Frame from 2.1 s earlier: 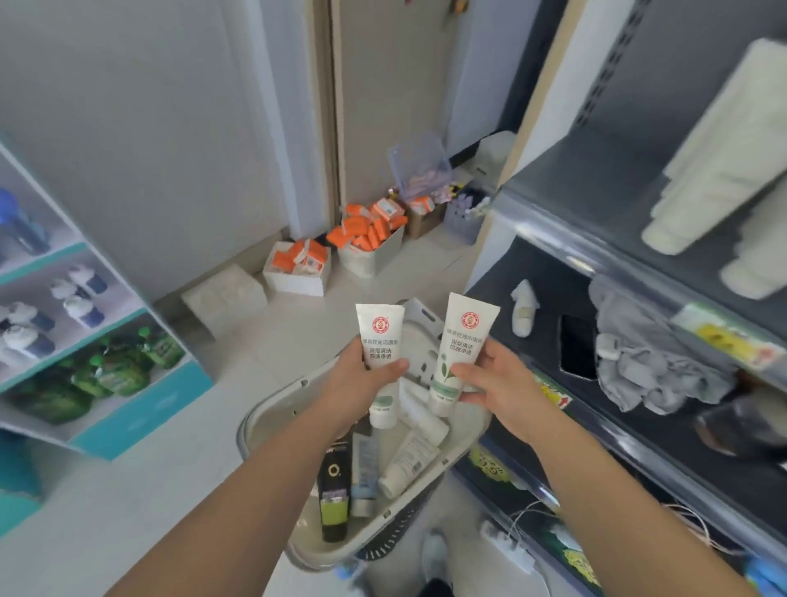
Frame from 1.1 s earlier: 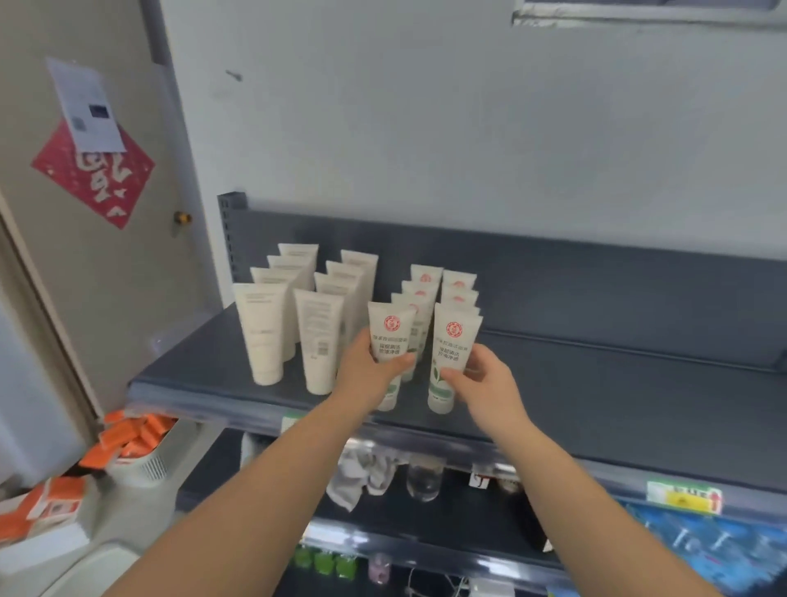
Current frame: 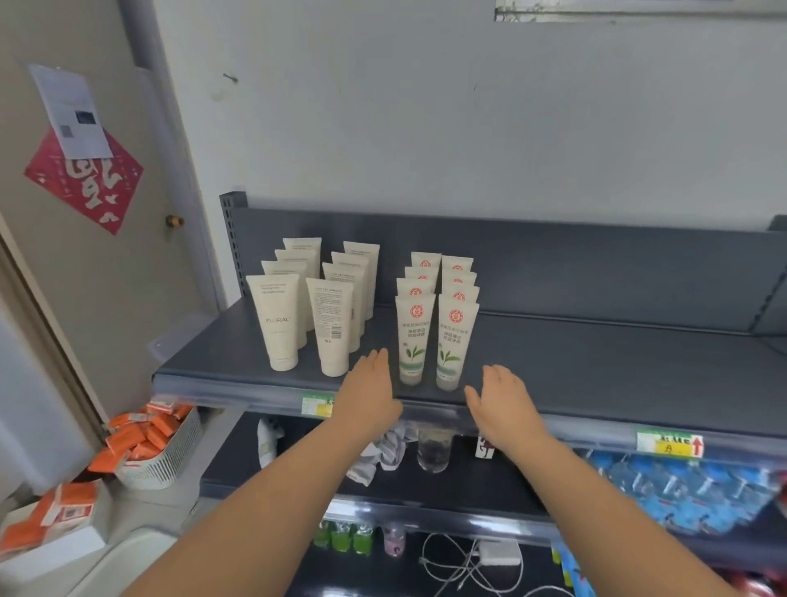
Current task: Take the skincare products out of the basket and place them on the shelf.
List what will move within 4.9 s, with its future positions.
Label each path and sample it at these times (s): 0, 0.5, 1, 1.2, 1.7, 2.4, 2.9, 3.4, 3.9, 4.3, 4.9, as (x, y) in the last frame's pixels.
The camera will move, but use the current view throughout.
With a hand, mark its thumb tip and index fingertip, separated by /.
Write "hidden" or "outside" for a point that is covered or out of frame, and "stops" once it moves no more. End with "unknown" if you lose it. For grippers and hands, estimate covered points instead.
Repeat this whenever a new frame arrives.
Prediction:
white tube with small blue label: outside outside outside outside outside outside outside outside outside (154, 541) (490, 426)
white tube with small blue label: outside outside outside outside outside outside outside outside outside (200, 537) (546, 442)
left hand: (397, 399)/(380, 346) (240, 508)/(250, 438) outside outside outside outside outside outside outside (167, 528)/(176, 508) (506, 419)/(500, 399)
right hand: (469, 385)/(485, 369) (330, 471)/(353, 433) (143, 590)/(156, 532) outside/(121, 576) outside outside outside (166, 595)/outside (113, 563)/(108, 573) (201, 477)/(190, 488) (540, 379)/(536, 390)

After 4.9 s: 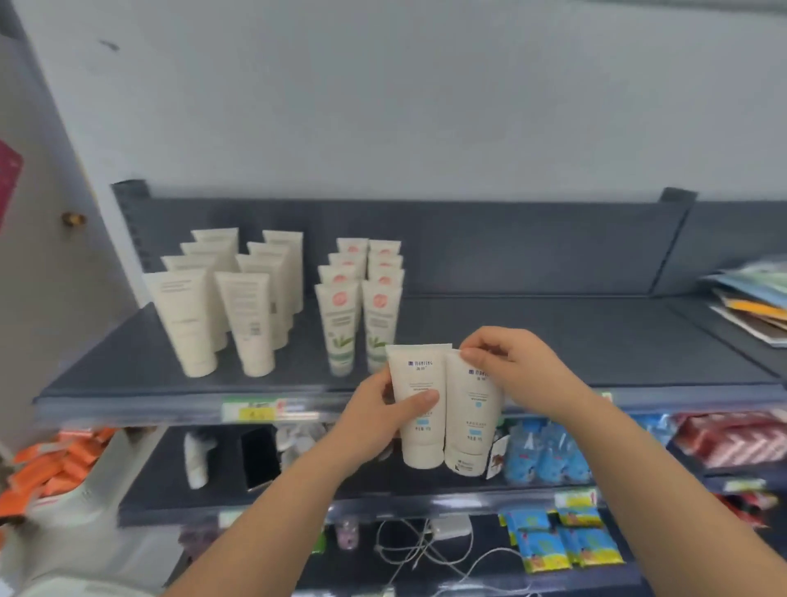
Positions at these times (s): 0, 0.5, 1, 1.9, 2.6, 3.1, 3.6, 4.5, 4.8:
white tube with small blue label: (419, 404) (484, 328) (457, 319) (433, 282) stops
white tube with small blue label: (472, 412) (527, 332) (494, 328) (468, 284) (472, 278) stops
left hand: (435, 395)/(429, 376) (500, 322)/(487, 307) (473, 318)/(458, 308) (447, 279)/(426, 276) (468, 336)/(436, 308) (369, 453)/(346, 399) outside outside outside
right hand: (464, 352)/(461, 363) (528, 283)/(520, 293) (495, 311)/(493, 298) (472, 270)/(472, 254) (487, 304)/(491, 274) (397, 415)/(401, 370) outside/(120, 521) outside outside

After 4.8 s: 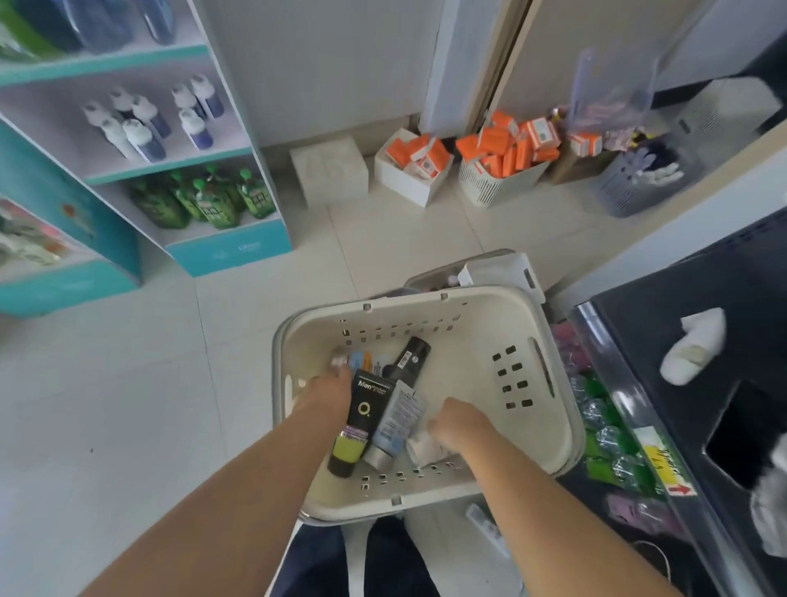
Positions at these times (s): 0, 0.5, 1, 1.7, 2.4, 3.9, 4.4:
white tube with small blue label: (429, 446) (433, 434) (430, 386) (548, 444) hidden hidden hidden
white tube with small blue label: hidden hidden (376, 356) (523, 391) hidden hidden hidden
left hand: (337, 411)/(341, 372) (340, 415)/(349, 353) (391, 371)/(383, 330) (505, 395)/(516, 304) outside unknown
right hand: (436, 421)/(445, 418) (432, 416)/(455, 382) (428, 383)/(438, 362) (548, 424)/(568, 385) unknown

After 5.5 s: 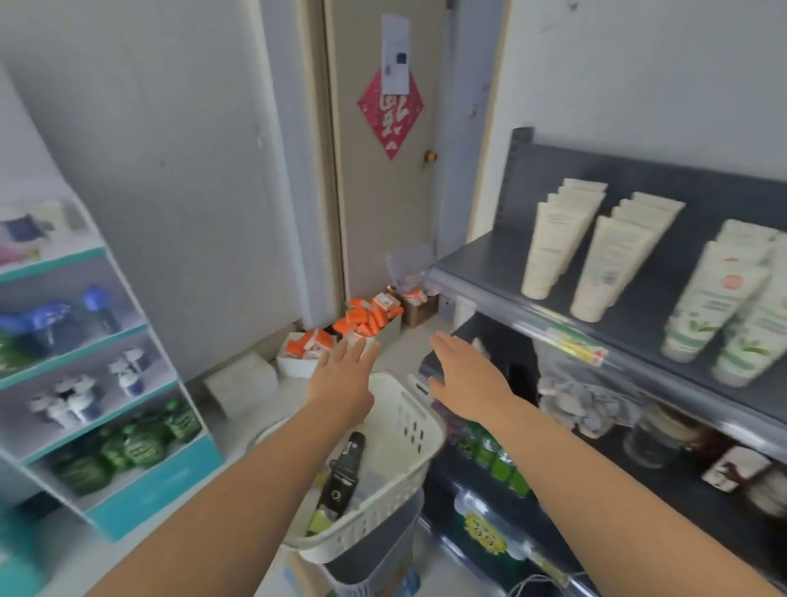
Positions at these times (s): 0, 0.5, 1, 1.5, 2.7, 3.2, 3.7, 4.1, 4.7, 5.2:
black and lime green tube: (333, 497) (333, 497) (324, 491) (333, 500) (311, 463) (325, 420) (445, 394) (701, 465) outside outside
black and lime green tube: (352, 450) (352, 450) (352, 450) (346, 453) (354, 445) (358, 418) (486, 411) (749, 493) outside outside
left hand: (359, 383)/(375, 335) (303, 426)/(318, 384) (312, 499)/(312, 474) (329, 511)/(321, 492) (317, 477)/(315, 463) (327, 429)/(329, 414) (448, 406)/(450, 387) (707, 488)/(701, 456) outside outside
right hand: (430, 373)/(432, 330) (362, 402)/(364, 372) (357, 475)/(366, 468) (340, 466)/(360, 467) (347, 439)/(354, 440) (348, 423)/(361, 399) (470, 412)/(481, 387) (754, 511)/(762, 471) outside outside

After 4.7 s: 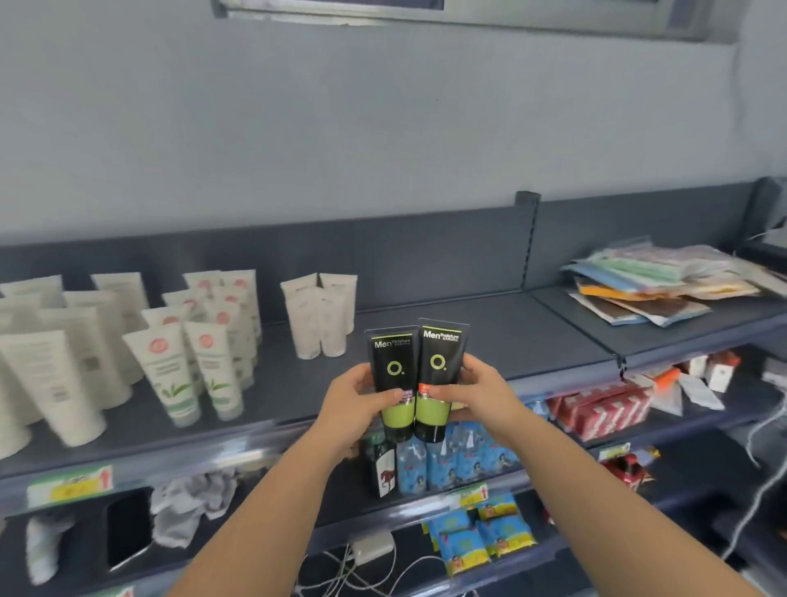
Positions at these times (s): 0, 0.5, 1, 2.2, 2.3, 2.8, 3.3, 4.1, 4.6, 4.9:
black and lime green tube: (395, 380) (415, 311) (403, 296) stops
black and lime green tube: (437, 378) (448, 310) (444, 296) stops
left hand: (402, 394)/(393, 371) (418, 321)/(412, 304) (405, 303)/(397, 288) (376, 378)/(355, 353) (352, 400)/(331, 369) outside outside outside outside outside
right hand: (427, 394)/(429, 367) (438, 322)/(444, 301) (441, 306)/(442, 284) (409, 362)/(408, 341) (383, 379)/(380, 351) (163, 584)/(138, 529) outside outside outside outside

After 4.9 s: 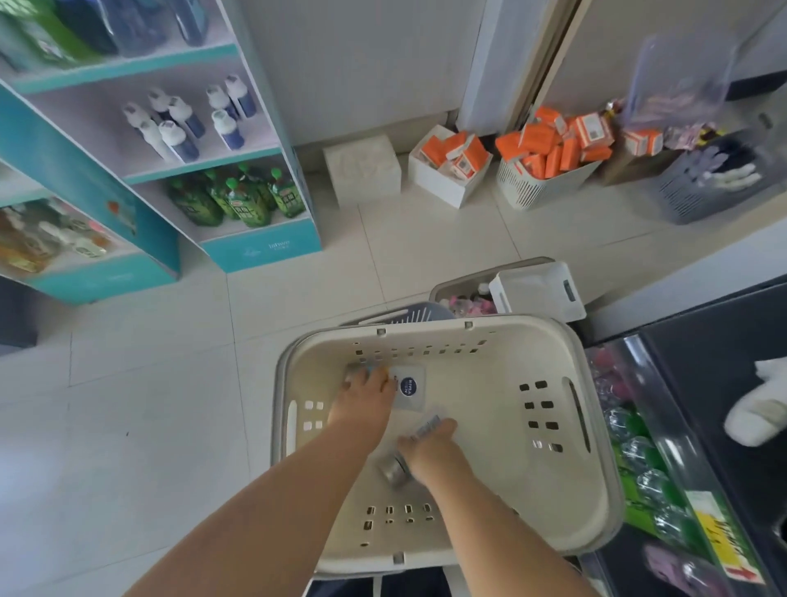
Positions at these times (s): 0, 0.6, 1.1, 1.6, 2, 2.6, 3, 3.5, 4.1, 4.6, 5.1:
grey Nivea Men tube: (395, 384) (388, 389) (394, 387) (463, 398) outside hidden hidden hidden hidden hidden hidden
grey Nivea Men tube: (408, 453) (396, 427) (440, 400) (582, 494) outside hidden hidden hidden hidden hidden hidden
left hand: (360, 416)/(385, 373) (379, 410)/(366, 392) (396, 401)/(392, 384) (453, 421)/(448, 387) outside unknown
right hand: (407, 441)/(438, 435) (392, 420)/(402, 408) (444, 405)/(453, 383) (573, 498)/(616, 457) outside unknown

